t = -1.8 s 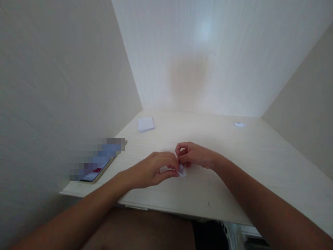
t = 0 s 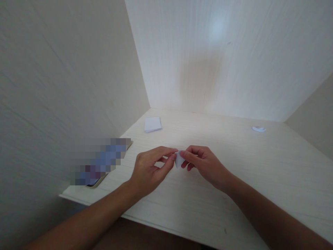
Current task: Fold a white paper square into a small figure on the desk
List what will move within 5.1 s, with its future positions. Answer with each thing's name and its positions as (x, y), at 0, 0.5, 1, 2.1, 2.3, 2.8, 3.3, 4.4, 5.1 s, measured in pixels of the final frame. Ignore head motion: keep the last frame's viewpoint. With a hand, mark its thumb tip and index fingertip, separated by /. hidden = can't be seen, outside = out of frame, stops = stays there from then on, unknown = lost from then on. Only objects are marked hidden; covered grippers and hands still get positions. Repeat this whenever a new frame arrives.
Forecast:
left hand: (174, 160)/(179, 153) (177, 160)/(180, 156) (178, 161)/(180, 159) (180, 160)/(180, 161) (180, 160)/(177, 158) (178, 162)/(178, 159) (178, 162)/(176, 159) (179, 161)/(176, 156) (179, 159)/(179, 159)
right hand: (180, 153)/(180, 162) (180, 156)/(182, 165) (181, 157)/(182, 168) (179, 165)/(184, 171) (179, 163)/(183, 169) (180, 162)/(182, 171) (181, 162)/(181, 168) (180, 160)/(181, 159) (180, 161)/(183, 157)

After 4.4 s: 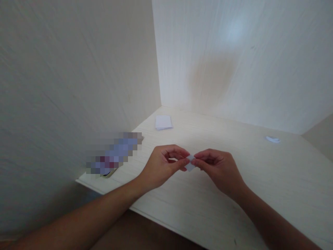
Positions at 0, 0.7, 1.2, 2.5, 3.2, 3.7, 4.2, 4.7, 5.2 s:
white folded paper: (190, 163) (189, 164) (191, 161) (192, 161) (194, 157) (195, 154) (195, 152) (194, 150) (192, 161)
left hand: (192, 162)/(189, 157) (191, 160)/(191, 160) (192, 161)/(189, 156) (194, 163)/(191, 158) (195, 160)/(190, 154) (195, 158)/(191, 151) (194, 156)/(189, 148) (194, 156)/(187, 148) (195, 169)/(193, 158)
right hand: (192, 162)/(193, 160) (192, 162)/(195, 159) (194, 162)/(193, 159) (198, 157)/(198, 164) (197, 156)/(199, 165) (197, 156)/(198, 165) (197, 159)/(196, 165) (198, 155)/(196, 163) (196, 163)/(201, 172)

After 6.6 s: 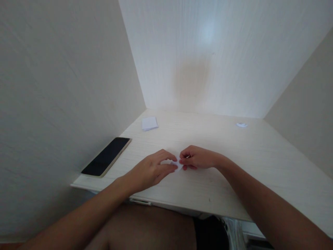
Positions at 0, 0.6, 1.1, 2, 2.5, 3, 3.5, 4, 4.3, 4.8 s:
white folded paper: (176, 165) (176, 163) (177, 158) (175, 158) (172, 159) (171, 163) stops
left hand: (172, 171)/(179, 170) (171, 170)/(178, 169) (171, 168)/(179, 162) (171, 168)/(175, 164) (170, 165)/(173, 163) (169, 164)/(172, 162) (167, 166)/(171, 166) (168, 167)/(172, 164) (168, 166)/(171, 164) (169, 162)/(171, 160)
right hand: (180, 164)/(186, 169) (179, 162)/(185, 169) (177, 157)/(183, 165) (177, 159)/(176, 160) (173, 162)/(171, 160) (175, 165)/(172, 167) (175, 165)/(173, 168) (175, 165)/(173, 168) (175, 165)/(172, 168) (175, 161)/(175, 161)

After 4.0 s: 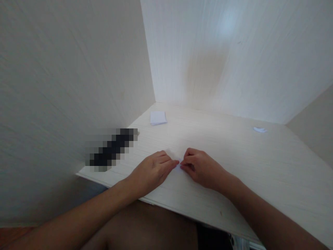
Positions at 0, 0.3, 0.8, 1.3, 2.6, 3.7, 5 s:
left hand: (175, 168)/(180, 165) (176, 167)/(179, 165) (177, 163)/(179, 161) (172, 162)/(179, 161) (168, 176)/(180, 166) stops
right hand: (183, 167)/(180, 170) (184, 167)/(180, 169) (183, 163)/(183, 162) (183, 160)/(181, 162) (182, 161)/(179, 161) (183, 163)/(179, 168) (184, 168)/(181, 170)

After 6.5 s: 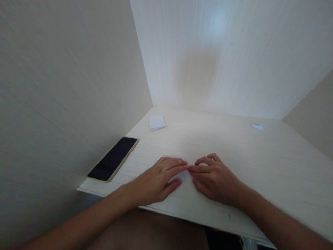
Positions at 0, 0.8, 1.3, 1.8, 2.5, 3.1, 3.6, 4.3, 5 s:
white folded paper: (183, 174) (188, 194) (198, 147) (201, 152) (205, 155) (206, 155) (204, 153) (204, 155) (202, 159)
left hand: (178, 184)/(190, 171) (188, 199)/(192, 189) (203, 151)/(190, 149) (204, 159)/(206, 153) (205, 160)/(208, 156) (202, 157)/(208, 152) (202, 158)/(205, 153) (200, 159)/(205, 156) (201, 155)/(201, 160)
right hand: (195, 180)/(188, 176) (202, 161)/(199, 163) (211, 151)/(209, 148) (210, 157)/(206, 156) (210, 160)/(206, 155) (213, 158)/(207, 154) (213, 156)/(208, 157) (210, 157)/(207, 158) (206, 158)/(205, 162)

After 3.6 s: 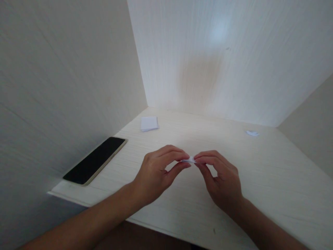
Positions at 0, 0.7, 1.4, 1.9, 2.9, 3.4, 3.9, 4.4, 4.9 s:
white folded paper: (190, 160) (191, 161) (190, 166) (190, 166) (194, 164) (191, 163) (191, 163) (191, 162) (192, 160)
left hand: (188, 165)/(191, 159) (187, 165)/(192, 162) (189, 161)/(189, 166) (188, 162)/(187, 167) (193, 161)/(196, 160) (193, 160)/(194, 158) (193, 160)/(195, 158) (199, 164)/(194, 158) (195, 160)/(191, 156)
right hand: (200, 163)/(194, 164) (198, 164)/(193, 165) (195, 164)/(193, 169) (195, 165)/(196, 170) (197, 164)/(198, 162) (194, 168)/(194, 163) (195, 164)/(191, 159) (193, 162)/(193, 161) (195, 160)/(194, 162)

